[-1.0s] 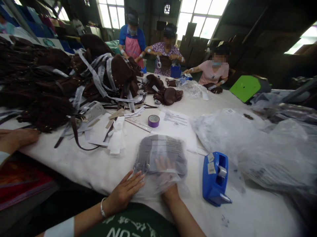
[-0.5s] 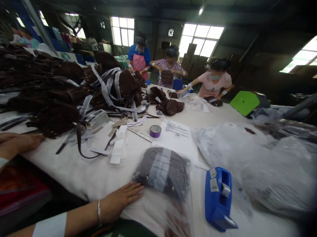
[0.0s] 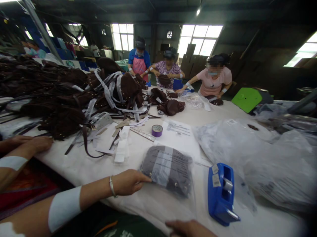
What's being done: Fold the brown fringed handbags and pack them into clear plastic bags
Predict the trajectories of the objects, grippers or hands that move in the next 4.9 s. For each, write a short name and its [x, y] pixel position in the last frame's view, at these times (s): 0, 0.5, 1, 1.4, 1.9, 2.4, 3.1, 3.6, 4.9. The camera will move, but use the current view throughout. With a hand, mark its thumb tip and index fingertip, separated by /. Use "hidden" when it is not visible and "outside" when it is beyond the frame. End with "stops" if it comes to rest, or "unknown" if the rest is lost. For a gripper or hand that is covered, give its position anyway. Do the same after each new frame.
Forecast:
brown handbag in clear plastic bag: [166, 171] [166, 172] [166, 172] [164, 183] [168, 183] [168, 181] [169, 182] [164, 182] [164, 181]
left hand: [141, 185]/[153, 183] [140, 216]/[153, 195] [137, 181]/[141, 180] [138, 173]/[130, 181] [163, 184]/[158, 182] [162, 183]/[157, 181] [162, 183]/[156, 180] [161, 184]/[156, 180] [150, 176]/[149, 177]
right hand: [171, 222]/[167, 207] outside/[168, 208] [194, 221]/[185, 205] [190, 204]/[185, 207] [209, 211]/[202, 218] [240, 219]/[232, 215] [244, 234]/[260, 233] [171, 186]/[167, 168] [150, 173]/[155, 168]

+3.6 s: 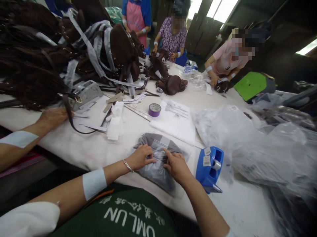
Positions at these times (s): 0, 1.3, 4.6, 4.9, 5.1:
left hand: [155, 162]/[151, 158] [145, 154]/[144, 155] unknown
right hand: [165, 164]/[163, 148] [145, 152]/[150, 147] [199, 95]/[197, 97] [199, 92]/[197, 93] [202, 90]/[201, 91]

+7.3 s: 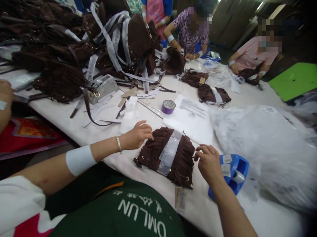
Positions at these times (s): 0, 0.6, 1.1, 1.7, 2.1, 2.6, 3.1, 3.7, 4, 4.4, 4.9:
brown fringed handbag with white band and tag: [167, 155] [168, 154] [169, 153] [169, 153] [170, 154] [170, 155] [169, 154] [168, 163] [170, 168] [167, 167] [167, 165]
left hand: [144, 139]/[152, 142] [150, 144]/[156, 148] [150, 151]/[154, 155] [147, 155]/[151, 159] [145, 151]/[153, 152] [150, 171]/[158, 160] [176, 177]/[183, 175] [177, 188]/[183, 185] [168, 184]/[175, 179] [172, 143]/[174, 136] [170, 145]/[168, 141]
right hand: [199, 156]/[191, 158] [189, 164]/[179, 162] [187, 176]/[177, 176] [174, 171]/[178, 171] [195, 177]/[198, 168] [191, 200]/[197, 190] [190, 210]/[189, 199] [235, 217]/[238, 207] [190, 177]/[193, 165] [190, 154]/[193, 144] [184, 155]/[186, 152]

